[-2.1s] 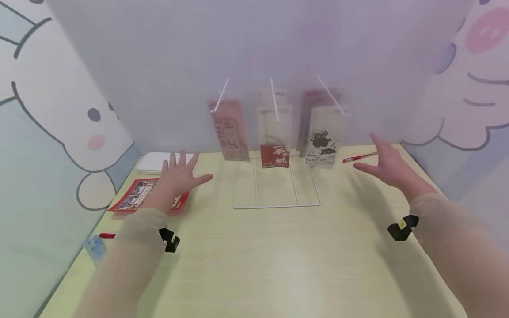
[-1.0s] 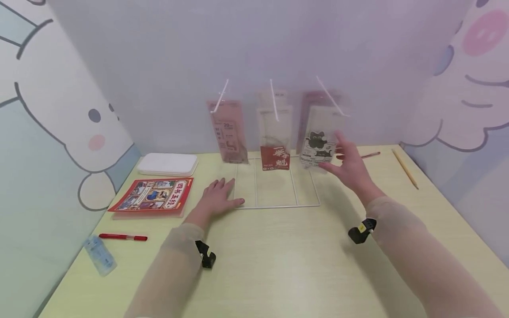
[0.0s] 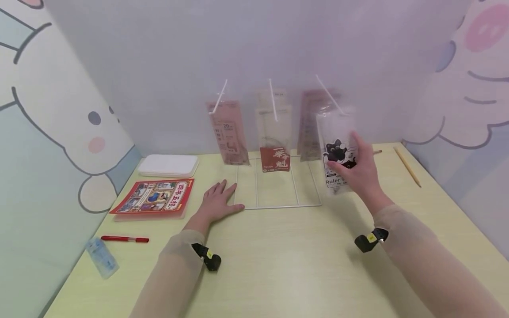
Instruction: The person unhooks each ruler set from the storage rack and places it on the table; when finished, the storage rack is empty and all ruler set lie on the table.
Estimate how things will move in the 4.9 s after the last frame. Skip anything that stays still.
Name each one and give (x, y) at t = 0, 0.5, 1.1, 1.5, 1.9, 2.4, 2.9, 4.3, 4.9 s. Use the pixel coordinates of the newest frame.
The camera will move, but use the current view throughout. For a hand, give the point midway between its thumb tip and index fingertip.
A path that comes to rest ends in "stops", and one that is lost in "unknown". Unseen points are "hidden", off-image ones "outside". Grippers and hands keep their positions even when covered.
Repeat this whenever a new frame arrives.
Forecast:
white ruler set with black cats: (336, 149) (345, 159) (357, 164) (371, 164) (382, 180) (397, 194) (408, 205) (393, 194) hidden
right hand: (343, 146) (353, 156) (364, 160) (378, 162) (390, 171) (403, 183) (415, 196) (362, 152) (326, 130)

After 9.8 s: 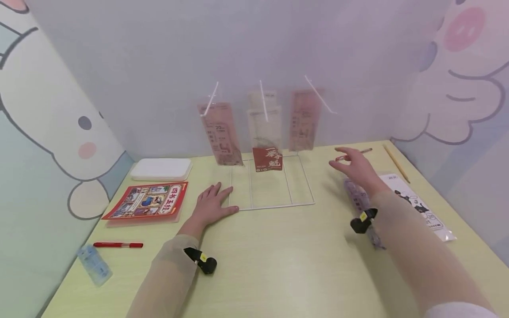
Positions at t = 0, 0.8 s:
right hand: (336, 155) (311, 121)

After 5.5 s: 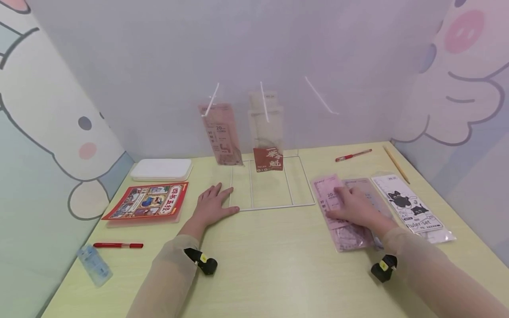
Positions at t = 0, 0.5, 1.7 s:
pink ruler set: (340, 213) (342, 216) (339, 240)

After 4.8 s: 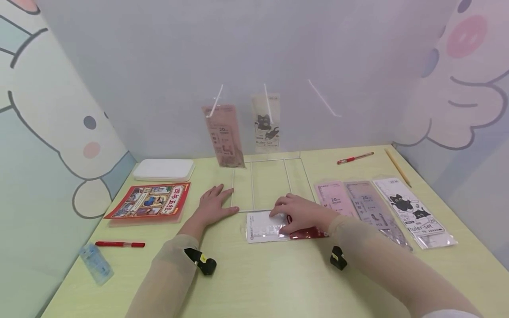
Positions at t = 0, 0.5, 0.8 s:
right hand: (275, 228) (275, 186) unknown

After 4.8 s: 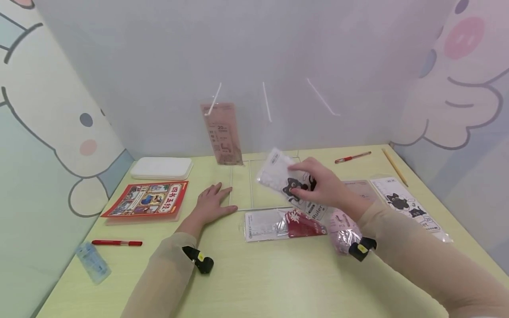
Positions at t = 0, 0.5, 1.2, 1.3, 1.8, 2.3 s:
white ruler set with black cats: (294, 185) (286, 238) (290, 262) stops
right hand: (292, 181) (276, 244) (278, 266) (278, 265) (262, 202) unknown

